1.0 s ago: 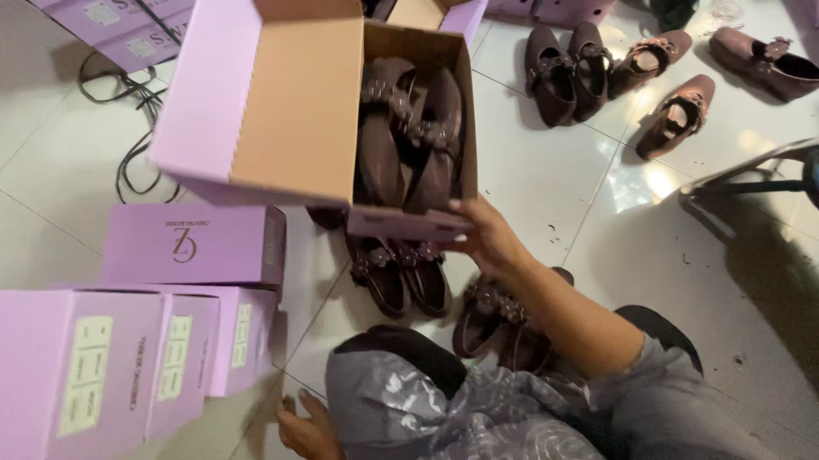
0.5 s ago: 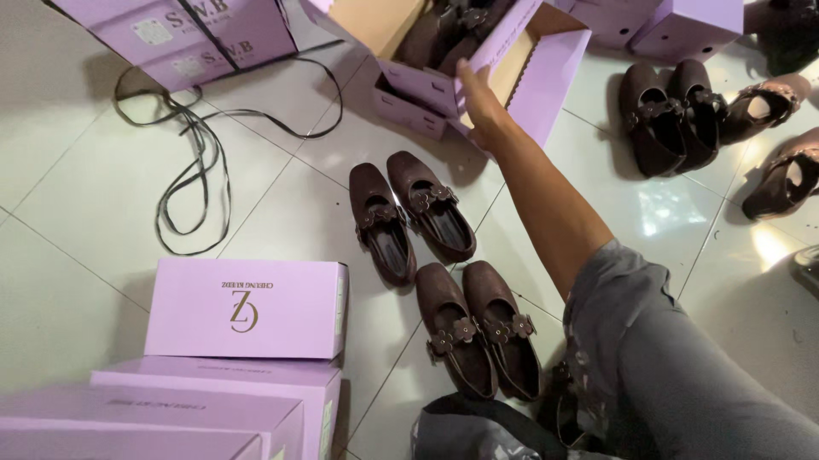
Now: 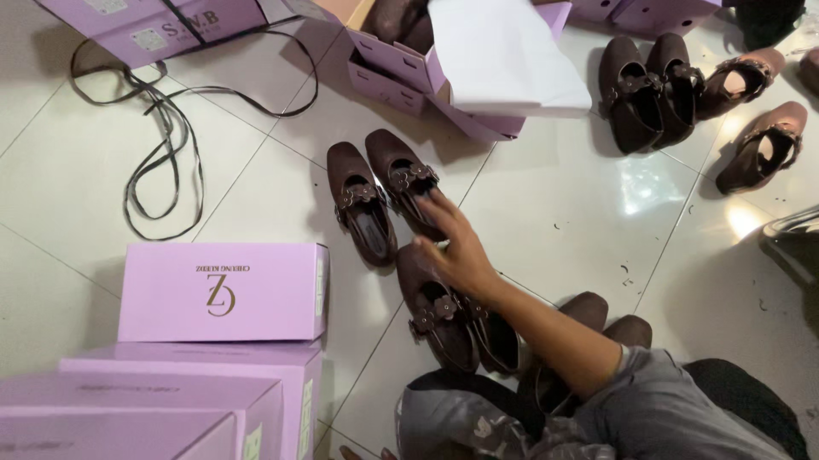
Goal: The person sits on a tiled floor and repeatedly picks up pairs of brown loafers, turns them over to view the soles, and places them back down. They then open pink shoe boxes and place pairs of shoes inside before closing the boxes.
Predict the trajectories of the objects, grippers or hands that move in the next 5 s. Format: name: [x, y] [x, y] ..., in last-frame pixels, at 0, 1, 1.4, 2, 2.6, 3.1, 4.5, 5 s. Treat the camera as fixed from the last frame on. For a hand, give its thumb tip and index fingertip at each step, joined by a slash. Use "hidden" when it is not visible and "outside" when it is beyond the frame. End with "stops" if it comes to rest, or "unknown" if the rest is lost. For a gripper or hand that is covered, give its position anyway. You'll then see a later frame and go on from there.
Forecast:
pair of brown loafers: [453, 317] [453, 317] [451, 299] [694, 266] [699, 275] stops
pair of brown loafers: [589, 342] [589, 342] [589, 342] [589, 342] [596, 371] [595, 311] [576, 301] [650, 319]
left hand: [373, 423]/[330, 421] [373, 437]/[331, 440] [374, 439]/[332, 440] [352, 448]/[327, 438] [351, 446]/[325, 438] [378, 433]/[330, 435] [346, 447]/[325, 435] [392, 444]/[354, 424]
right hand: [418, 244]/[420, 204] [463, 396]/[470, 359] [466, 327]/[475, 313] [699, 298]/[705, 294] [570, 403]/[606, 424] [597, 334]/[611, 331] [562, 325]/[587, 309] [668, 336]/[643, 320]

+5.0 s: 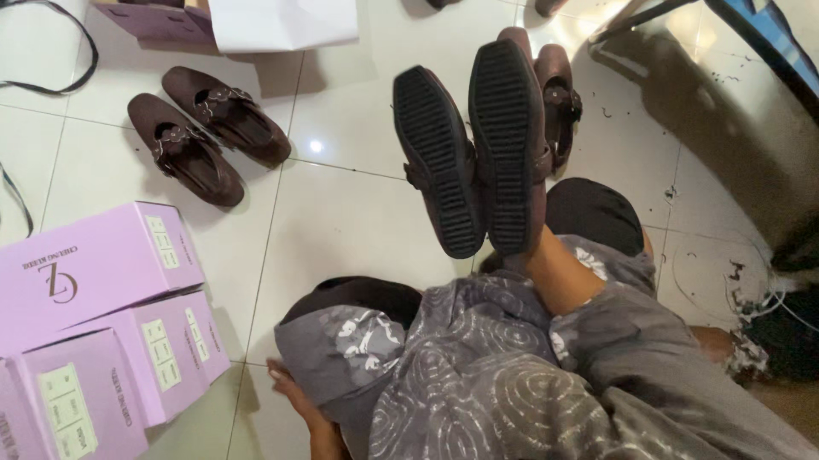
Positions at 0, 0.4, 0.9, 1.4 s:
pair of brown loafers: [471, 153] [413, 198] [412, 218] [421, 174]
left hand: [305, 354]/[268, 351] [337, 368]/[289, 363] [326, 369]/[292, 355] [294, 357]/[259, 353]
right hand: [492, 163]/[473, 159] [454, 172]/[428, 168] [455, 194]/[427, 194] [430, 170]/[445, 173]

